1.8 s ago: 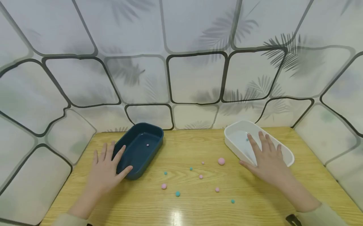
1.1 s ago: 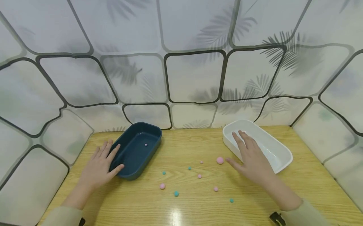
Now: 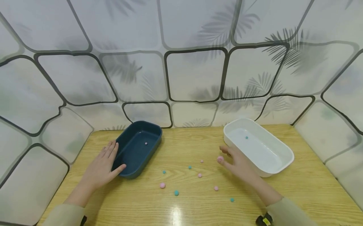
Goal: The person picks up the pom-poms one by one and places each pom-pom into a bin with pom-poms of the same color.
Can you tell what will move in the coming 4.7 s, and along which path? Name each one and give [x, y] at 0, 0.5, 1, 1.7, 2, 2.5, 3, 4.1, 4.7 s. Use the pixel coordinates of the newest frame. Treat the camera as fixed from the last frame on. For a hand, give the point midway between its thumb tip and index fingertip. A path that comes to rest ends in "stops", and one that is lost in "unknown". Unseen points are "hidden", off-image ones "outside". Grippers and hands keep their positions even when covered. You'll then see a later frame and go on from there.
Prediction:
large pink pom-pom: [220, 159] [220, 159] [221, 160] [213, 154] [204, 147] [188, 140] [174, 136] [153, 135] [128, 160]
right hand: [219, 152] [219, 156] [218, 159] [211, 153] [202, 147] [186, 140] [172, 135] [152, 133] [153, 135]

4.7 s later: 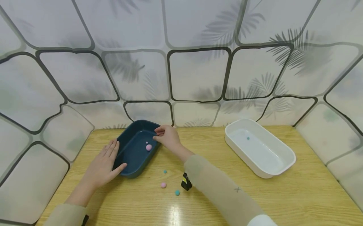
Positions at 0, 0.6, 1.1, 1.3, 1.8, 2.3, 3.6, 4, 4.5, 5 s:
tiny pink pom-pom: [203, 161] [203, 161] [203, 161] [203, 161] [203, 161] [203, 161] hidden [203, 161] [203, 160] [195, 150]
right hand: [154, 134] [160, 132] [169, 135] [174, 135] [190, 139] [201, 148] [202, 161] [202, 161] [202, 159] [195, 149]

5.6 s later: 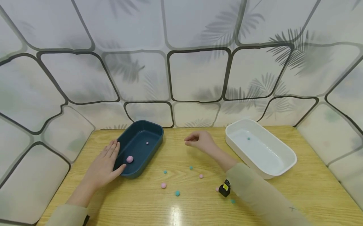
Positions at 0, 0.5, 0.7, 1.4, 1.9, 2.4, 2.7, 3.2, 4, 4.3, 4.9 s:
tiny pink pom-pom: [185, 143] [170, 134] [161, 132] [148, 135] [150, 135] [153, 142] stops
right hand: [185, 142] [169, 134] [161, 132] [147, 136] [148, 136] [151, 133] [151, 133] [157, 132] [184, 143] [193, 148] [206, 163]

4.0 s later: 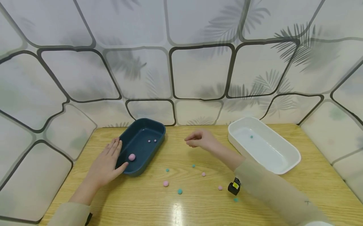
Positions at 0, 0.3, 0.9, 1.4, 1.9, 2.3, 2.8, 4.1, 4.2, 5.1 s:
small pink pom-pom: [220, 188] [220, 188] [220, 188] [220, 188] [220, 188] [220, 188] [220, 188] [217, 179] [215, 176] [188, 153]
right hand: [186, 142] [195, 146] [209, 162] [216, 173] [219, 182] [218, 185] [218, 186] [215, 179] [213, 176] [188, 153]

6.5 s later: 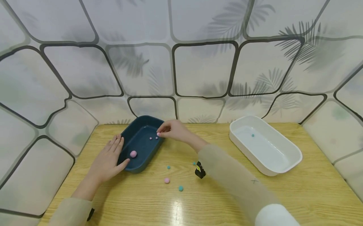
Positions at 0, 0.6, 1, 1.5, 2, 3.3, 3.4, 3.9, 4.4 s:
small pink pom-pom: [158, 134] [152, 134] [152, 133] [146, 132] [140, 131] stops
right hand: [157, 134] [151, 134] [152, 134] [153, 134] [153, 133] [180, 131] [182, 131] [195, 137] [202, 151]

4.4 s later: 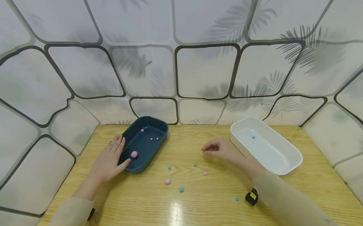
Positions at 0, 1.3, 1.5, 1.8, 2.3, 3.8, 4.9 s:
small pink pom-pom: [205, 173] [205, 173] [205, 173] [205, 173] [205, 174] [203, 164] [174, 142]
right hand: [203, 152] [205, 168] [204, 169] [204, 171] [203, 172] [202, 165] [173, 143]

